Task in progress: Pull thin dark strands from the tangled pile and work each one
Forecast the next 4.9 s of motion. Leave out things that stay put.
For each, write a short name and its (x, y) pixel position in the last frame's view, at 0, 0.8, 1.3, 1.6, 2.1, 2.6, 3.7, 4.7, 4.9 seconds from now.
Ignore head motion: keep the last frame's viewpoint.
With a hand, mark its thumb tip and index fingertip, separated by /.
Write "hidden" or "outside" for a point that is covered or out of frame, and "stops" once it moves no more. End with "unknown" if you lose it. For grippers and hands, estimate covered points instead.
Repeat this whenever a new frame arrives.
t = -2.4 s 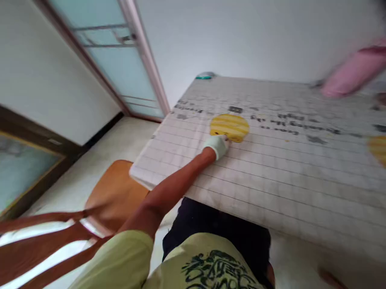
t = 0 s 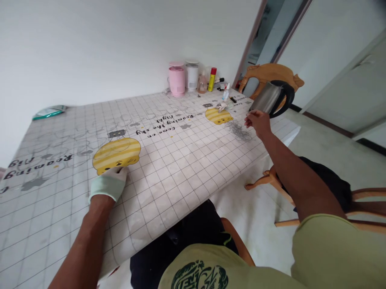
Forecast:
thin dark wire strand: (247, 119) (223, 121) (149, 144) (139, 154) (144, 155) (147, 155) stops
left hand: (125, 168)/(125, 171) (128, 167)/(131, 172) (142, 149)/(148, 152) (140, 156)/(147, 157) (140, 156)/(146, 160) (143, 162)/(148, 156) (145, 162)/(151, 157) (142, 160)/(147, 154) (143, 160)/(148, 155)
right hand: (245, 112)/(248, 116) (224, 118)/(222, 122) (149, 141)/(152, 144) (136, 154)/(142, 157) (145, 146)/(148, 154) (150, 155)/(154, 160) (150, 154)/(156, 158) (151, 155)/(145, 154) (151, 154)/(146, 156)

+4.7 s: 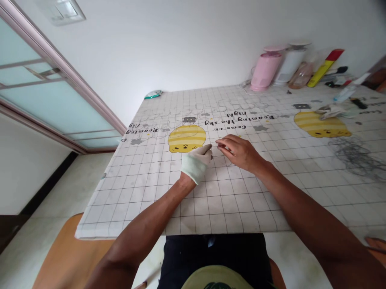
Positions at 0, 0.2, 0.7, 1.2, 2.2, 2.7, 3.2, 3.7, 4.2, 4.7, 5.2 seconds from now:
thin dark wire strand: (214, 144) (214, 144) (215, 142) (212, 149) (212, 152) (217, 151) (217, 150) (217, 146) (217, 145) (213, 148) (207, 151)
left hand: (208, 150)/(213, 146) (209, 151)/(214, 147) (207, 147)/(211, 143) (207, 148)/(209, 147) (212, 150)/(208, 154) (220, 156)/(221, 160) (225, 160)/(225, 162) (211, 152)/(206, 153) (211, 149)/(200, 152) (205, 141)/(207, 144) (201, 141)/(203, 145)
right hand: (220, 149)/(214, 145) (220, 148)/(214, 148) (224, 141)/(218, 137) (218, 152)/(216, 157) (216, 155)/(219, 160) (217, 149)/(217, 152) (217, 146)/(216, 148) (221, 145)/(220, 148) (223, 145)/(220, 149) (221, 152)/(216, 154) (212, 159)/(209, 156)

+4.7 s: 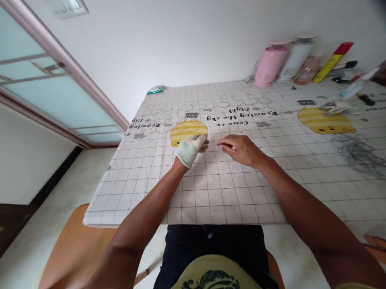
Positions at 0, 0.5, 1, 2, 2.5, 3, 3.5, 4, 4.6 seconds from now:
left hand: (207, 135)/(208, 139) (203, 136)/(205, 140) (202, 134)/(200, 137) (215, 145)/(214, 150) (210, 138)/(210, 144) (208, 146)/(209, 151) (210, 150)/(208, 157) (202, 133)/(204, 144) (214, 148)/(217, 148)
right hand: (222, 146)/(217, 149) (213, 153)/(210, 150) (212, 150)/(209, 146) (220, 136)/(220, 134) (215, 141)/(215, 143) (211, 150)/(217, 155) (211, 150)/(219, 160) (216, 141)/(218, 148) (220, 136)/(220, 143)

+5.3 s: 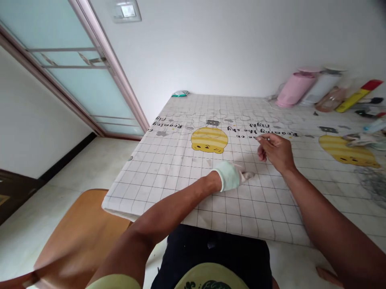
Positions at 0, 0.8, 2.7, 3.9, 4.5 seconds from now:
thin dark wire strand: (256, 138) (229, 128) hidden hidden hidden
thin dark wire strand: hidden hidden outside (380, 206) (309, 179)
left hand: (247, 176)/(241, 178) (244, 177)/(245, 178) (238, 172)/(236, 172) (237, 170)/(236, 172) (247, 164)/(243, 159)
right hand: (257, 137)/(257, 140) (228, 130)/(231, 132) outside (381, 208)/outside (309, 183)/(308, 185)

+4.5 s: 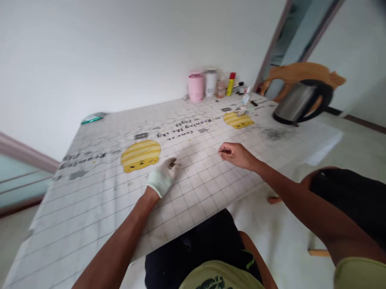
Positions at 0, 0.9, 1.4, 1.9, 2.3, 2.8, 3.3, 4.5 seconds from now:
thin dark wire strand: (218, 152) (171, 162) (171, 159) (171, 158) (170, 158) (168, 156) (169, 156) (171, 153)
left hand: (177, 163)/(175, 160) (162, 157)/(167, 159) (169, 160)/(173, 159) (168, 160)/(172, 162) (169, 163)/(174, 166) (165, 159)/(169, 157) (167, 160)/(171, 158) (169, 158)/(173, 159)
right hand: (219, 155)/(220, 156) (176, 161)/(176, 163) (171, 159)/(175, 163) (172, 157)/(180, 164) (171, 156)/(179, 164) (173, 157)/(170, 154) (173, 154)/(169, 158) (172, 150)/(172, 151)

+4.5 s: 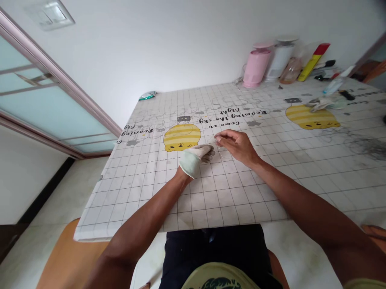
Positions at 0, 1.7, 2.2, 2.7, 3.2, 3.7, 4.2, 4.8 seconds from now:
thin dark wire strand: (215, 142) (214, 146) (210, 152) (213, 144) (215, 145) (210, 150) (210, 152) (212, 148)
left hand: (211, 147)/(214, 149) (211, 154)/(210, 159) (206, 148)/(209, 151) (211, 150)/(214, 155) (212, 152)/(215, 157) (208, 147)/(210, 154) (207, 146)/(210, 146) (210, 145)/(212, 150)
right hand: (217, 139)/(216, 140) (216, 145)/(214, 143) (212, 154)/(212, 157) (216, 139)/(214, 143) (219, 137)/(216, 141) (210, 152)/(212, 153) (212, 157)/(212, 159) (214, 150)/(215, 155)

